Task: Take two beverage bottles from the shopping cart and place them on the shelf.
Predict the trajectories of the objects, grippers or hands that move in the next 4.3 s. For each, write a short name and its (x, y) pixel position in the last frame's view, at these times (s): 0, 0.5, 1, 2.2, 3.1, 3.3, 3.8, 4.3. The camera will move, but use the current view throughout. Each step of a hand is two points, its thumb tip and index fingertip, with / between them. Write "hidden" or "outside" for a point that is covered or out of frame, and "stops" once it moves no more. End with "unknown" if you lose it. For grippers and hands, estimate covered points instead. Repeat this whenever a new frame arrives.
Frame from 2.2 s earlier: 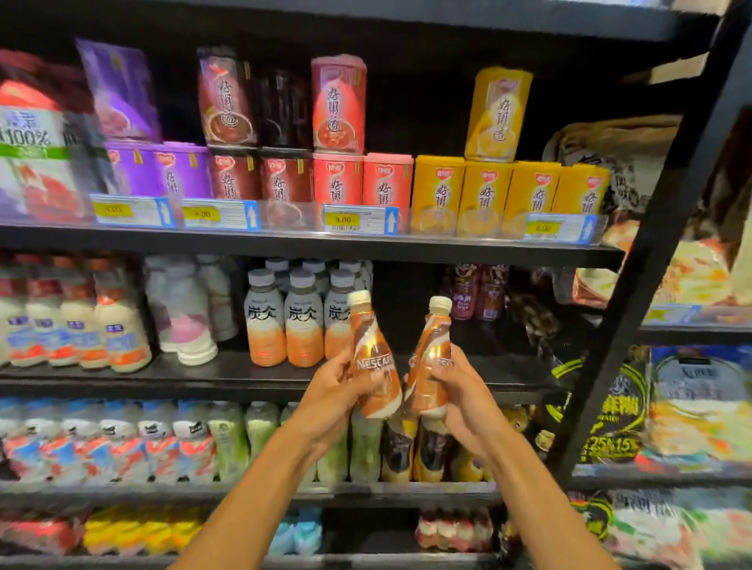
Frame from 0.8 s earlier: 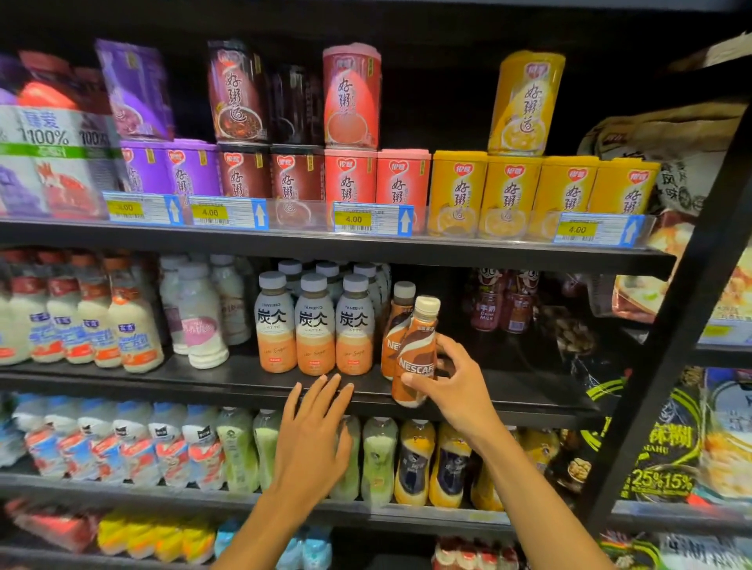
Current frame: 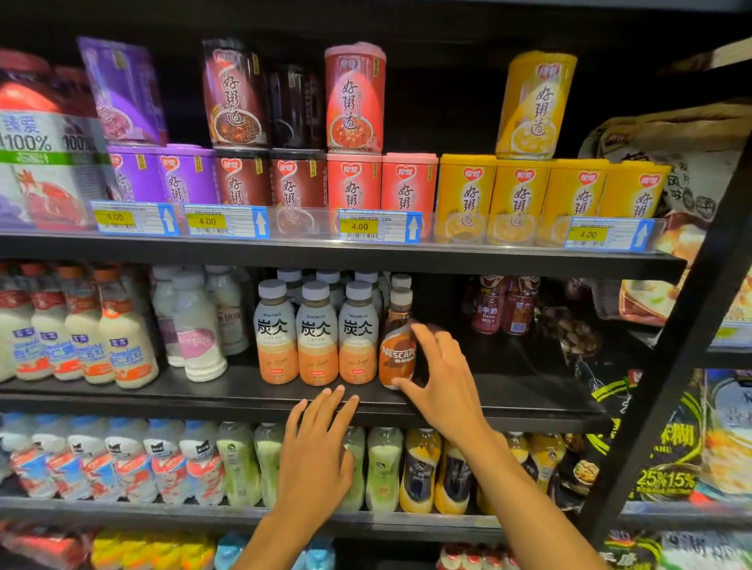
brown Nescafe coffee bottle: (397, 342) (397, 334) (399, 320) stops
left hand: (346, 459)/(353, 401) (344, 459)/(355, 401) (345, 469)/(354, 404) outside outside outside outside outside
right hand: (391, 382)/(413, 326) (398, 380)/(403, 340) (398, 365)/(411, 341) outside outside outside outside outside

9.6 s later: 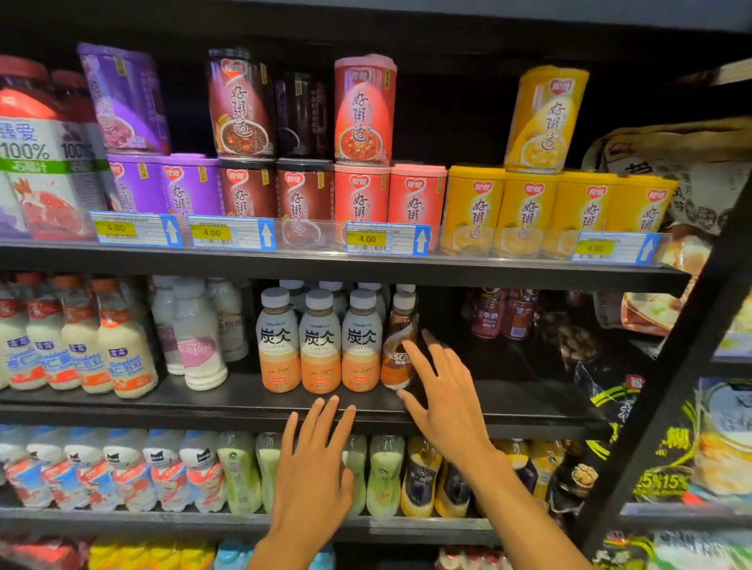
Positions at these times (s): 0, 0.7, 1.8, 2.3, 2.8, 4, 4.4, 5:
left hand: (343, 485)/(351, 415) outside outside outside outside outside outside outside
right hand: (401, 395)/(411, 343) outside outside outside outside outside outside outside

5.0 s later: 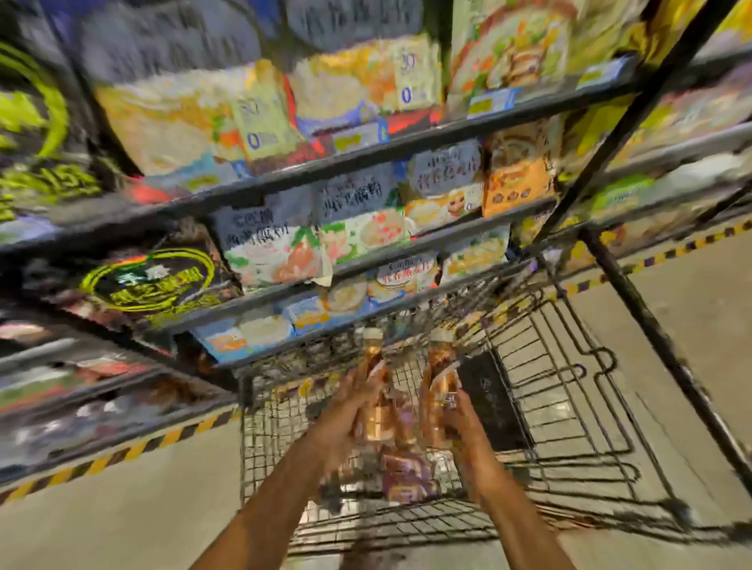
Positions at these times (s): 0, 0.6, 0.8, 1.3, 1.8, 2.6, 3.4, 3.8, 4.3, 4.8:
brown Nescafe coffee bottle: (375, 388) outside hidden hidden hidden hidden hidden hidden hidden hidden
brown Nescafe coffee bottle: (439, 390) (16, 487) outside outside outside outside outside outside outside outside
left hand: (387, 391)/(374, 371) outside outside outside outside outside outside outside outside outside
right hand: (423, 412)/(428, 394) outside/(27, 486) outside unknown

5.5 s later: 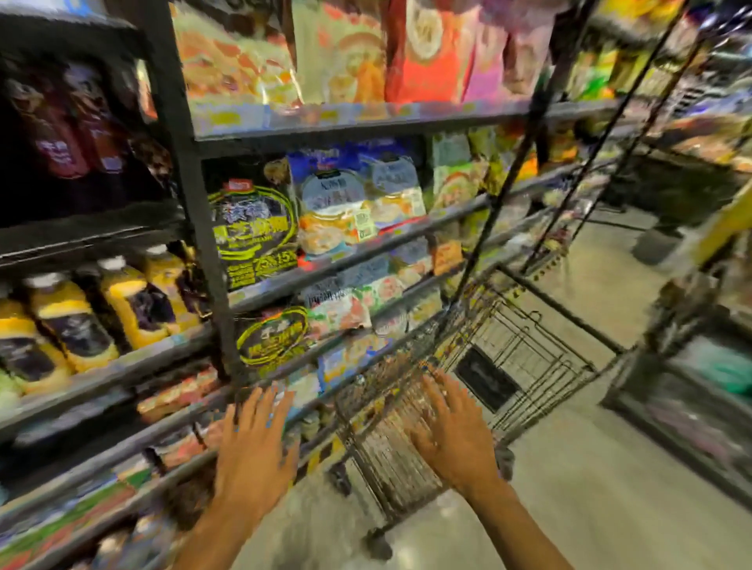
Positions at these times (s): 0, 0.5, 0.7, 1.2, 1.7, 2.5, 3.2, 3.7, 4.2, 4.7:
brown Nescafe coffee bottle: hidden (454, 419) (454, 419) (454, 419) (454, 419) (459, 378) (482, 348) (366, 377) (125, 330) outside
purple Nescafe coffee bottle: hidden (435, 415) (435, 415) (435, 415) (435, 415) (431, 370) (450, 368) (319, 404) outside outside
left hand: (295, 449)/(286, 406) (457, 413)/(444, 379) (469, 399)/(453, 374) (454, 397)/(441, 379) (440, 408)/(426, 414) (442, 377)/(432, 376) (457, 375)/(438, 368) (339, 421)/(309, 401) outside outside
right hand: (408, 424)/(425, 378) (536, 412)/(544, 376) (527, 401)/(530, 368) (486, 388)/(486, 371) (463, 421)/(461, 410) (480, 386)/(473, 378) (477, 322)/(463, 326) (367, 388)/(354, 376) (116, 351)/(105, 309) outside

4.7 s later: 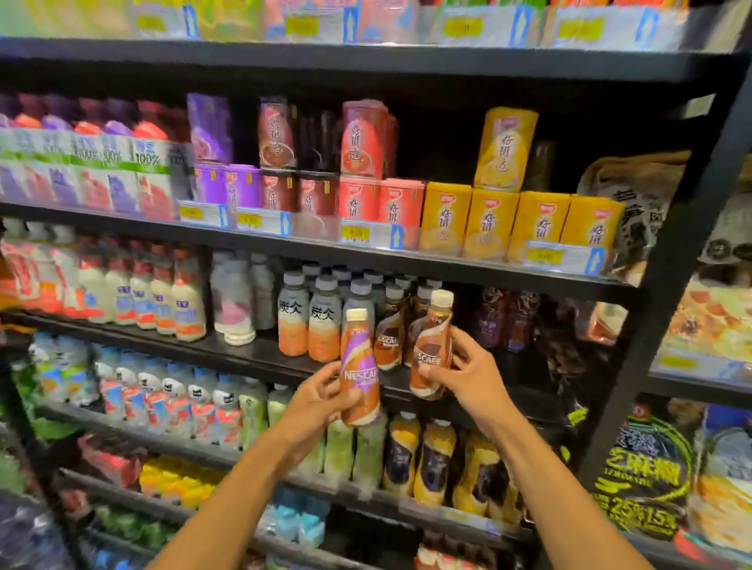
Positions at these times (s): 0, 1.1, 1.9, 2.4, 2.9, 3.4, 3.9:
brown Nescafe coffee bottle: (431, 347) (420, 333) (420, 333) (420, 333) (420, 333) (420, 333) hidden
purple Nescafe coffee bottle: (358, 368) (363, 356) (470, 337) (453, 337) (453, 335) (460, 342) hidden
left hand: (370, 399)/(358, 370) (364, 384)/(366, 355) (371, 416)/(375, 378) (360, 435)/(373, 384) (358, 427)/(373, 376) outside/(479, 519) outside
right hand: (421, 370)/(432, 332) (419, 350)/(432, 342) (458, 370)/(471, 348) (441, 363)/(461, 372) (448, 369)/(465, 369) outside/(623, 562) outside

